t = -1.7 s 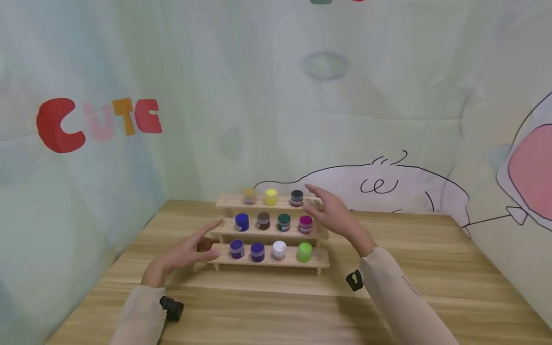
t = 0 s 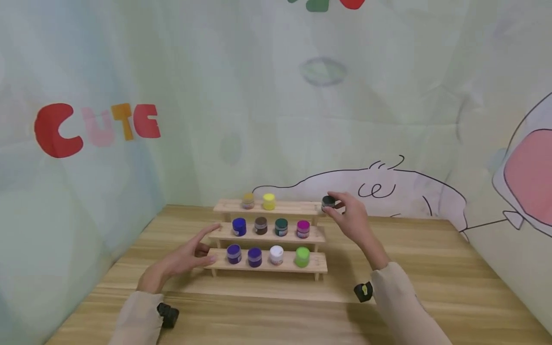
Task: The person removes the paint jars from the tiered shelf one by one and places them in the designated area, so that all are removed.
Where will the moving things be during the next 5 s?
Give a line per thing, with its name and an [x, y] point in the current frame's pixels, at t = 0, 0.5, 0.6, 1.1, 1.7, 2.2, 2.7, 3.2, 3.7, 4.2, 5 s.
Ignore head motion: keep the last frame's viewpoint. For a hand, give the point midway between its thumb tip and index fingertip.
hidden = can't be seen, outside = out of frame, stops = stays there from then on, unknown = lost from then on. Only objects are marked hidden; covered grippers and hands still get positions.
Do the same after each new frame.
black paint jar: [328, 203] [342, 219] [343, 222] [343, 234] [344, 241] stops
right hand: [314, 201] [329, 216] [328, 218] [329, 230] [331, 239] [328, 226] [307, 213] [275, 206] [258, 199] [254, 205] [266, 202]

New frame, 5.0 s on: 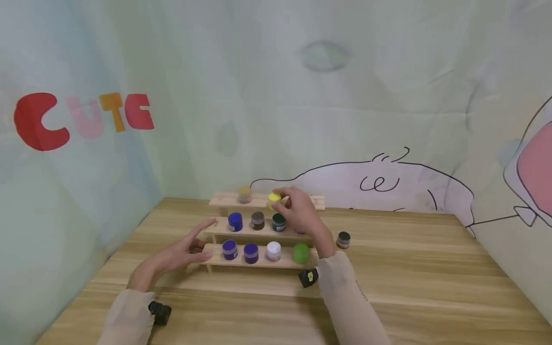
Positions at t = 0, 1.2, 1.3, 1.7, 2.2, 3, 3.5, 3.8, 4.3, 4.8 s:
bright yellow paint jar: [274, 201] [348, 209] [352, 211] [364, 222] [364, 235] [365, 241] stops
right hand: [264, 197] [334, 207] [337, 209] [350, 221] [350, 233] [351, 240] [349, 229] [340, 217] [316, 203] [272, 196]

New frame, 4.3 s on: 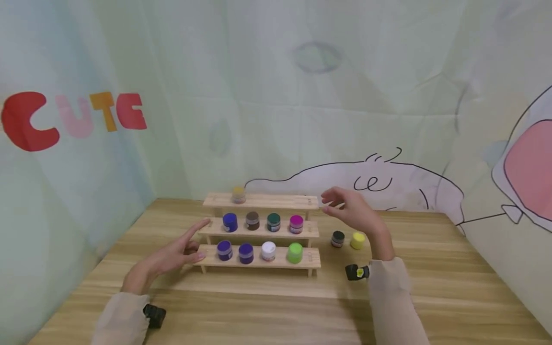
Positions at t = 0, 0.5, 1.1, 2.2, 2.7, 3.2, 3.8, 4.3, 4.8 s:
ochre paint jar: [239, 195] [239, 195] [239, 195] [269, 194] [305, 200] [333, 205] [362, 216] [372, 227] [380, 240]
right hand: [310, 203] [267, 196] [235, 194] [257, 192] [292, 198] [319, 204] [349, 214] [358, 226] [367, 238]

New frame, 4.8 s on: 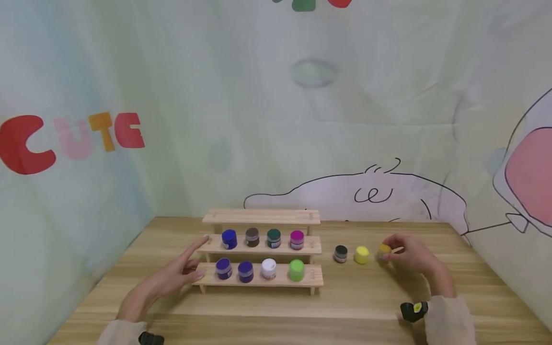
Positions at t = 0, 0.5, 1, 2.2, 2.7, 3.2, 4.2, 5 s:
magenta paint jar: [297, 240] [297, 240] [297, 240] [297, 240] [297, 239] [310, 244] [354, 241] [346, 268]
right hand: [370, 250] [366, 243] [346, 225] [288, 233] [282, 236] [294, 241] [337, 238] [331, 266]

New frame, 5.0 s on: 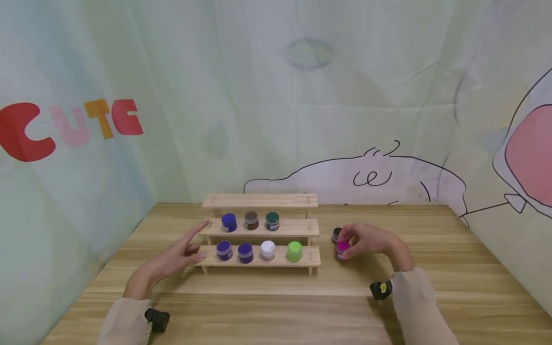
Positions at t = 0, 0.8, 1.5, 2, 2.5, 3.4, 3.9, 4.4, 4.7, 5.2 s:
dark green paint jar: [273, 221] [273, 221] [273, 221] [273, 221] [273, 222] [299, 230] [337, 239] [357, 256] [357, 260] [356, 262]
right hand: [329, 249] [317, 234] [275, 212] [265, 209] [257, 218] [284, 231] [320, 238] [342, 256] [343, 261] [342, 263]

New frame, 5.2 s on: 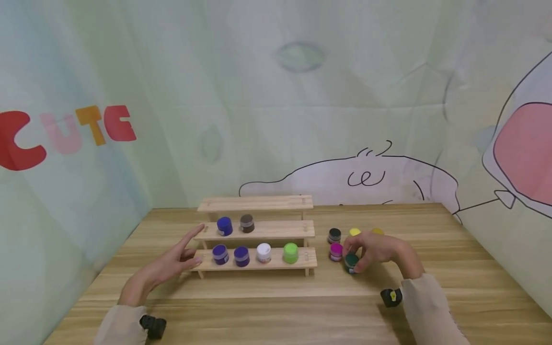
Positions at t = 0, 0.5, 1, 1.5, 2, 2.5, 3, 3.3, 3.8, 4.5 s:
brown paint jar: [247, 223] [247, 223] [247, 223] [247, 223] [247, 223] [247, 223] [247, 223] [247, 224] [251, 225] [276, 227]
right hand: [338, 263] [338, 254] [322, 232] [304, 224] [276, 223] [254, 222] [237, 225] [234, 226] [237, 224] [263, 223]

